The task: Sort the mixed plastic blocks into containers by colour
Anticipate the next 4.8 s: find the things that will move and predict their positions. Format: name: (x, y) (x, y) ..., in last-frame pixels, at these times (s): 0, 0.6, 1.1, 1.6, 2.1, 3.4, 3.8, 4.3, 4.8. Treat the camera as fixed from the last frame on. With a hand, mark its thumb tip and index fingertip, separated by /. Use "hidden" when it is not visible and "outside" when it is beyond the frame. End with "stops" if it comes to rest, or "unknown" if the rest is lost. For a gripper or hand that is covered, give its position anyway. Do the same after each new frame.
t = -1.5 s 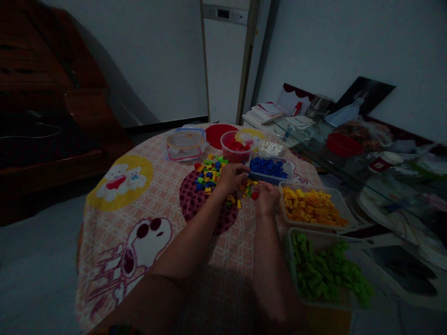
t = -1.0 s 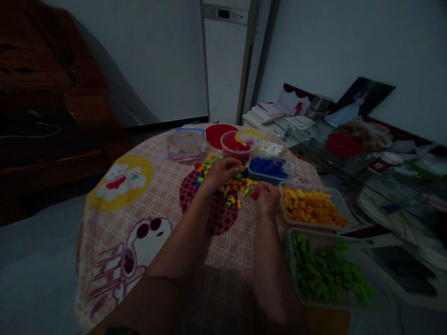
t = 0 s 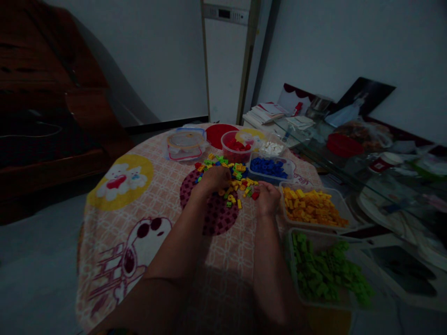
blue plastic block: (229, 181) (247, 169) hidden hidden hidden hidden hidden hidden hidden
blue plastic block: hidden hidden hidden (219, 187) (226, 180) hidden hidden hidden hidden
left hand: (226, 185)/(230, 181) (245, 170)/(249, 166) (233, 171)/(234, 170) (215, 193)/(219, 189) (221, 187)/(228, 185) (220, 171)/(223, 169) (226, 180)/(228, 179) (227, 182)/(232, 183) (226, 170)/(230, 164)

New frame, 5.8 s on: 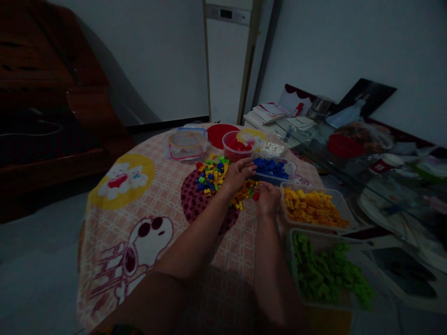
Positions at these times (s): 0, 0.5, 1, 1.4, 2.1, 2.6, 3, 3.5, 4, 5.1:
blue plastic block: hidden (231, 179) (233, 178) (237, 172) hidden hidden hidden hidden hidden hidden
blue plastic block: hidden hidden hidden hidden hidden hidden (225, 176) (230, 172) (250, 169) hidden
left hand: (254, 168)/(253, 161) (228, 172)/(230, 172) (234, 180)/(234, 179) (236, 173)/(236, 175) (251, 172)/(252, 163) (222, 173)/(224, 174) (222, 184)/(224, 182) (225, 176)/(226, 175) (250, 174)/(250, 171) (247, 178)/(254, 169)

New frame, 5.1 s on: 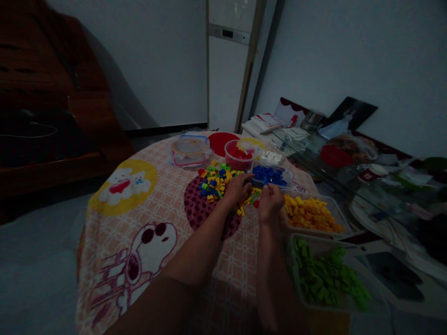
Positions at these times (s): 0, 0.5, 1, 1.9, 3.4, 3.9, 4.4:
blue plastic block: hidden hidden hidden hidden (228, 167) (250, 165) hidden
left hand: (248, 185)/(254, 176) (247, 184)/(254, 178) (248, 185)/(255, 178) (224, 170)/(229, 166) (229, 172)/(231, 165) (247, 176)/(252, 164) (221, 177)/(223, 176)

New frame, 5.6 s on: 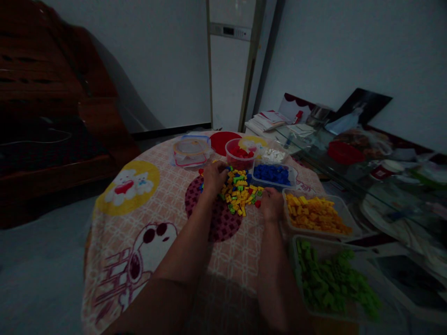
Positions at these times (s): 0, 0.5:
blue plastic block: (228, 168) (259, 171)
left hand: (227, 171)/(229, 168) (258, 178)/(259, 169)

